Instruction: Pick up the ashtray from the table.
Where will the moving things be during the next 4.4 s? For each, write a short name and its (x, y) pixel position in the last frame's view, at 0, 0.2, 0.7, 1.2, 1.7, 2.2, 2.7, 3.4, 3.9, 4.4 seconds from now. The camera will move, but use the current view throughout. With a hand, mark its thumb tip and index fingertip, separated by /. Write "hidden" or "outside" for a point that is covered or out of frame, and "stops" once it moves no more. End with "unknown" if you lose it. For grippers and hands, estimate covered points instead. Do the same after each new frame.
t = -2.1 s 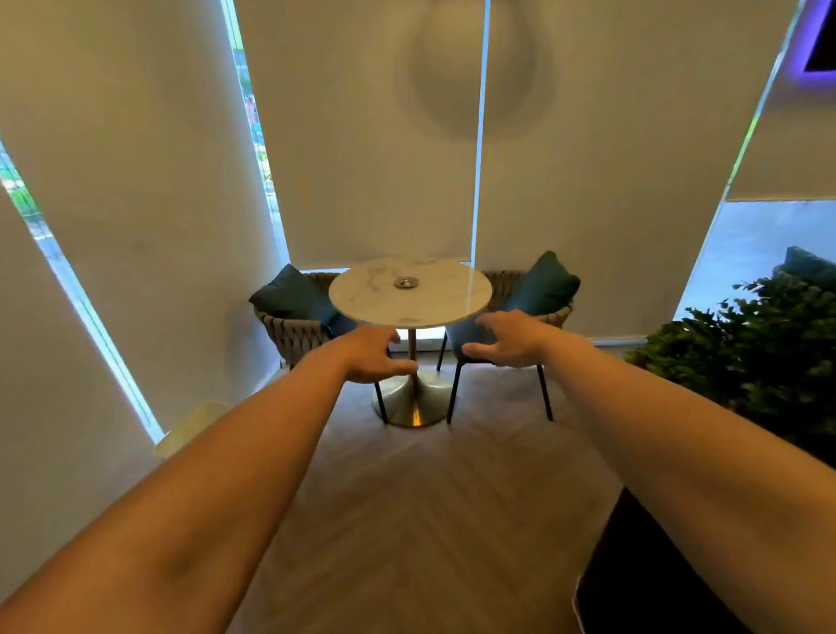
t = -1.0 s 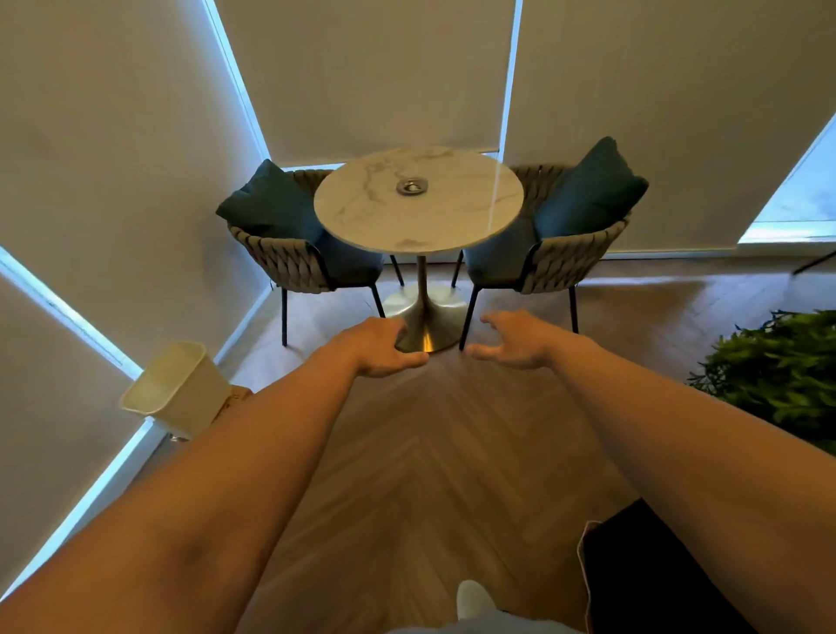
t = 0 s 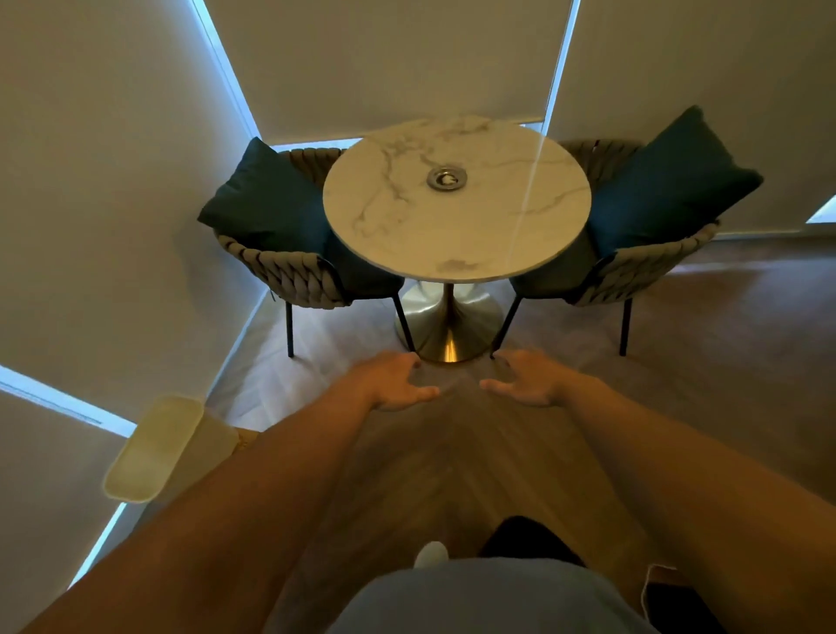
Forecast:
round metal ashtray: (447, 178) (447, 178) (447, 178) (447, 178) (447, 178) (447, 178) (447, 176) (448, 182) (450, 145) (449, 131)
left hand: (439, 387)/(421, 362) (443, 362)/(426, 341) (458, 294)/(444, 287) (456, 241)/(443, 238) (441, 195)/(432, 195) (446, 176)/(433, 167) (448, 173)/(435, 157) (448, 181)/(433, 166) (448, 147)/(437, 124) (445, 141)/(434, 108)
right hand: (478, 383)/(494, 349) (475, 360)/(492, 334) (491, 284)/(502, 271) (485, 234)/(496, 229) (466, 197)/(480, 198) (460, 166)/(465, 159) (452, 179)/(464, 164) (449, 182)/(462, 166) (450, 147)/(464, 125) (449, 136)/(464, 106)

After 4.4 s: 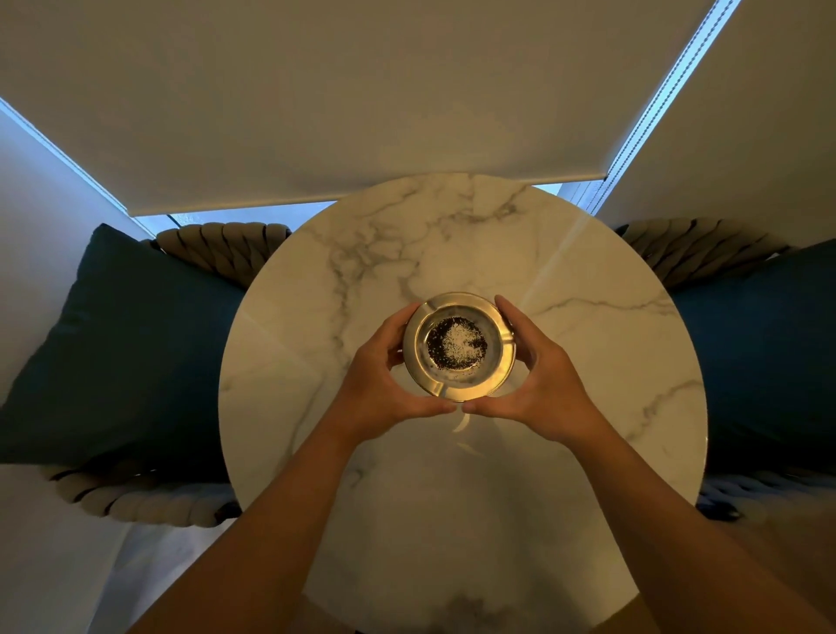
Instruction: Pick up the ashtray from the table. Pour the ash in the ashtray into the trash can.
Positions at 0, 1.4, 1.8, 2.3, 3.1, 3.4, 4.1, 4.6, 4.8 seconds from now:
round metal ashtray: (458, 346) (445, 564) outside outside outside outside outside outside outside
left hand: (451, 408)/(426, 308) outside/(391, 541) outside outside outside outside outside outside outside
right hand: (462, 410)/(495, 301) outside/(479, 521) outside outside outside outside outside outside outside

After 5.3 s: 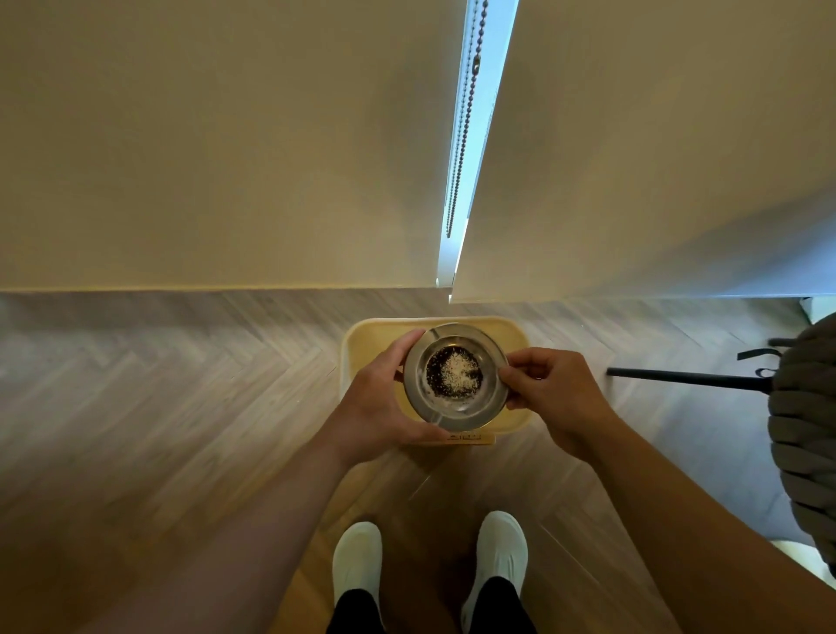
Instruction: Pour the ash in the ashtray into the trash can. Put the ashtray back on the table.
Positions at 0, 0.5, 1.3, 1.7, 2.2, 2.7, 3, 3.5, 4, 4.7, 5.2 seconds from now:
round metal ashtray: (456, 376) (459, 371) (455, 368) (465, 350) (448, 355) (437, 359) (441, 360) (449, 364) (448, 379) hidden hidden
left hand: (455, 438)/(430, 330) (399, 442)/(370, 318) (402, 439)/(371, 312) (402, 439)/(375, 310) (434, 414)/(412, 308) (432, 415)/(409, 317) (440, 413)/(416, 318) (451, 421)/(421, 321) (453, 467)/(397, 318) unknown
right hand: (501, 374)/(495, 365) (499, 377)/(500, 368) (494, 396)/(490, 387) (497, 373)/(495, 365) (490, 359)/(485, 348) (469, 368)/(471, 320) (448, 418)/(467, 324) (456, 423)/(471, 324) (444, 453)/(482, 321) unknown

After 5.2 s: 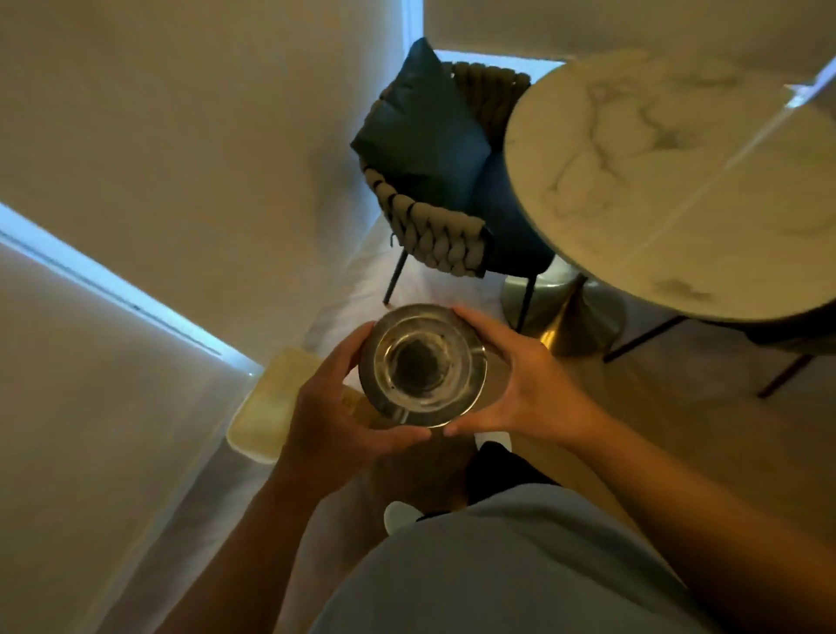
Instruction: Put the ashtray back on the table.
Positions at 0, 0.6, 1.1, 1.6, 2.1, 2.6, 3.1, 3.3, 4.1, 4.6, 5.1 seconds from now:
round metal ashtray: (422, 366) (774, 382) outside outside outside outside (734, 114) (711, 143) (685, 166) (686, 160) (688, 154)
left hand: (428, 426)/(383, 325) (785, 424)/(730, 330) outside/(835, 280) outside/(828, 148) (828, 118)/(809, 50) (831, 82)/(819, 10) (731, 139)/(730, 94) (718, 159)/(706, 126) (677, 188)/(662, 146) (693, 172)/(663, 146) (693, 170)/(670, 143)
right hand: (442, 426)/(452, 303) (783, 453)/(817, 343) outside outside outside outside (732, 137)/(743, 108) (709, 164)/(723, 141) (688, 184)/(709, 160) (692, 184)/(707, 148) (695, 178)/(708, 143)

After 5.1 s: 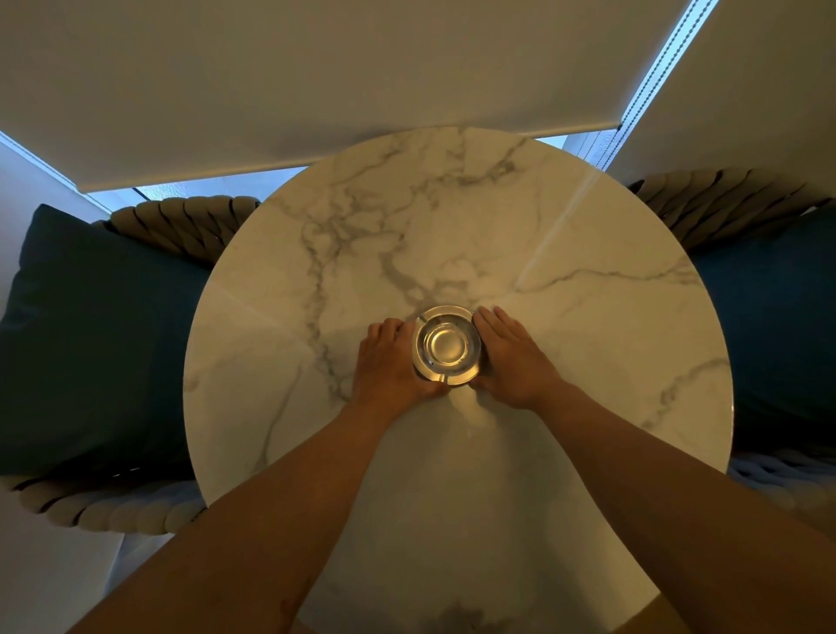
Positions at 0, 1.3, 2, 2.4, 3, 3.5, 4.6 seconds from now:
left hand: (452, 387)/(420, 330) (449, 388)/(419, 309) (446, 395)/(416, 317) (448, 396)/(421, 317) (452, 385)/(412, 315) stops
right hand: (465, 380)/(476, 311) (449, 391)/(482, 322) (453, 394)/(482, 321) (457, 394)/(486, 320) (468, 391)/(480, 305) (468, 384)/(478, 305) (473, 371)/(484, 308)

